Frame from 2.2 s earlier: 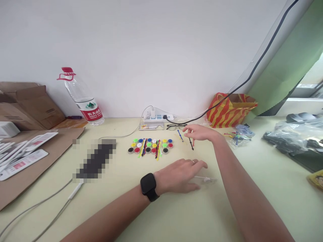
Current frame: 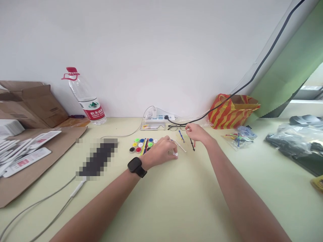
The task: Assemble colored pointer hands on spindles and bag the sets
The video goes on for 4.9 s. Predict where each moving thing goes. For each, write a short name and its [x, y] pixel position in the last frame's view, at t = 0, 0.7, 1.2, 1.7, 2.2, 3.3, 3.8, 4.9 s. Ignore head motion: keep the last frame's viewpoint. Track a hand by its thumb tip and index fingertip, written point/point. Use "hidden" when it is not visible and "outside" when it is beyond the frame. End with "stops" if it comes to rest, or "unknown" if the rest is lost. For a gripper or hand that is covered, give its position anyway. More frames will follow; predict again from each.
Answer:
bunch of colored sticks: [192, 143] [183, 146] [184, 144] [184, 147] [183, 148] [181, 147] stops
left hand: [178, 158]/[177, 157] [182, 158]/[184, 158] [185, 163]/[189, 162] [190, 167]/[189, 171] [186, 161]/[187, 165] [192, 166]/[187, 168] [189, 161]/[184, 165] [186, 159]/[185, 163]
right hand: [186, 134]/[185, 131] [183, 144]/[181, 139] [184, 140]/[179, 137] [178, 143]/[181, 137] [179, 138]/[177, 134] [178, 146]/[177, 138] [175, 142]/[173, 137] [178, 146]/[173, 140]

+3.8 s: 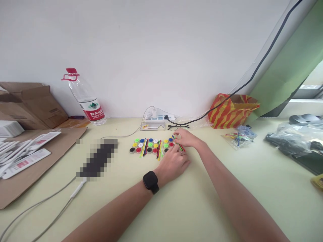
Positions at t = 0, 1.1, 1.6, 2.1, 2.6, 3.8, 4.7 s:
small clear plastic bag: [234, 139] [234, 139] [234, 139] [234, 139] [230, 139] [210, 133] [236, 132]
left hand: [189, 161]/[185, 165] [186, 159]/[185, 163] [187, 160]/[186, 162] [192, 168]/[195, 160] [209, 193]/[208, 170] [209, 192]/[211, 171] [209, 191]/[208, 189]
right hand: [175, 142]/[173, 137] [178, 146]/[173, 140] [177, 138]/[171, 135] [192, 125]/[189, 123] [237, 136]/[236, 140] [223, 122]/[224, 124] [196, 142]/[195, 138]

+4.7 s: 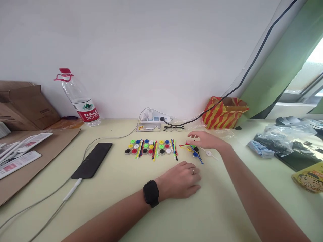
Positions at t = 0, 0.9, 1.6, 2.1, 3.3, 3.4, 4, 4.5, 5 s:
red plastic stick: [185, 145] [187, 123] [178, 126] [185, 129] [191, 144] stops
red round cap: [189, 143] [184, 123] [173, 126] [183, 128] hidden hidden [179, 143] stops
green round cap: hidden hidden hidden hidden [210, 148] [211, 147] [201, 130] [190, 129] [188, 127]
green plastic stick: hidden hidden hidden hidden [208, 147] [210, 146] [200, 127] [191, 125] [190, 125]
left hand: [201, 190]/[200, 187] [190, 128]/[188, 125] [180, 129]/[178, 128] [187, 131]/[184, 130] [182, 144]/[183, 139] [180, 144]/[182, 141] [191, 133]/[191, 127] [193, 134]/[192, 132] [188, 134]/[187, 132]
right hand: [190, 143]/[190, 139] [184, 125]/[189, 126] [193, 158]/[190, 153] [186, 131]/[184, 128] [209, 151]/[207, 147] [209, 148]/[207, 145] [198, 124]/[202, 128] [187, 124]/[190, 128] [189, 133]/[188, 131]

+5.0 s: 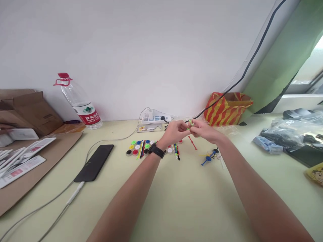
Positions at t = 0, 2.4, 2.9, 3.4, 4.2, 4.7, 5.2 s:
green round cap: [189, 125] hidden [186, 141] stops
green plastic stick: [191, 122] [209, 146] stops
black round cap: [215, 151] [185, 147] stops
yellow plastic stick: [207, 155] hidden [188, 128] [184, 121] [190, 127] [201, 144] [200, 144]
yellow round cap: [208, 154] hidden [192, 130] [186, 124] [188, 125] [194, 148] [188, 146]
left hand: [189, 133]/[188, 131] [186, 150]/[187, 146] [194, 132]/[193, 129] [187, 124]/[185, 124] [191, 128]/[188, 127] [194, 151]/[197, 148] [187, 149]/[188, 146]

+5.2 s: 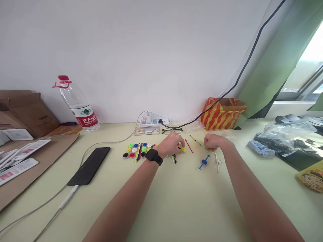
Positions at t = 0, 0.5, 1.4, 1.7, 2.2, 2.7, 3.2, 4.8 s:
blue plastic stick: [204, 162] [206, 158] [182, 129] [185, 129] [192, 150] stops
blue round cap: [204, 162] [204, 161] [181, 129] [180, 133] [186, 158] [181, 155] stops
white plastic stick: [217, 163] [217, 163] [217, 163] [217, 162] [216, 162] [203, 145] [187, 124] [189, 135]
white round cap: [219, 161] [219, 161] hidden hidden [219, 161] [206, 147] [187, 129] [186, 140]
left hand: [183, 153]/[184, 149] [208, 166]/[205, 162] [185, 136]/[183, 134] [182, 140]/[183, 136] [187, 165]/[187, 160] [188, 151]/[188, 145] [191, 132]/[188, 129] [193, 146]/[189, 142]

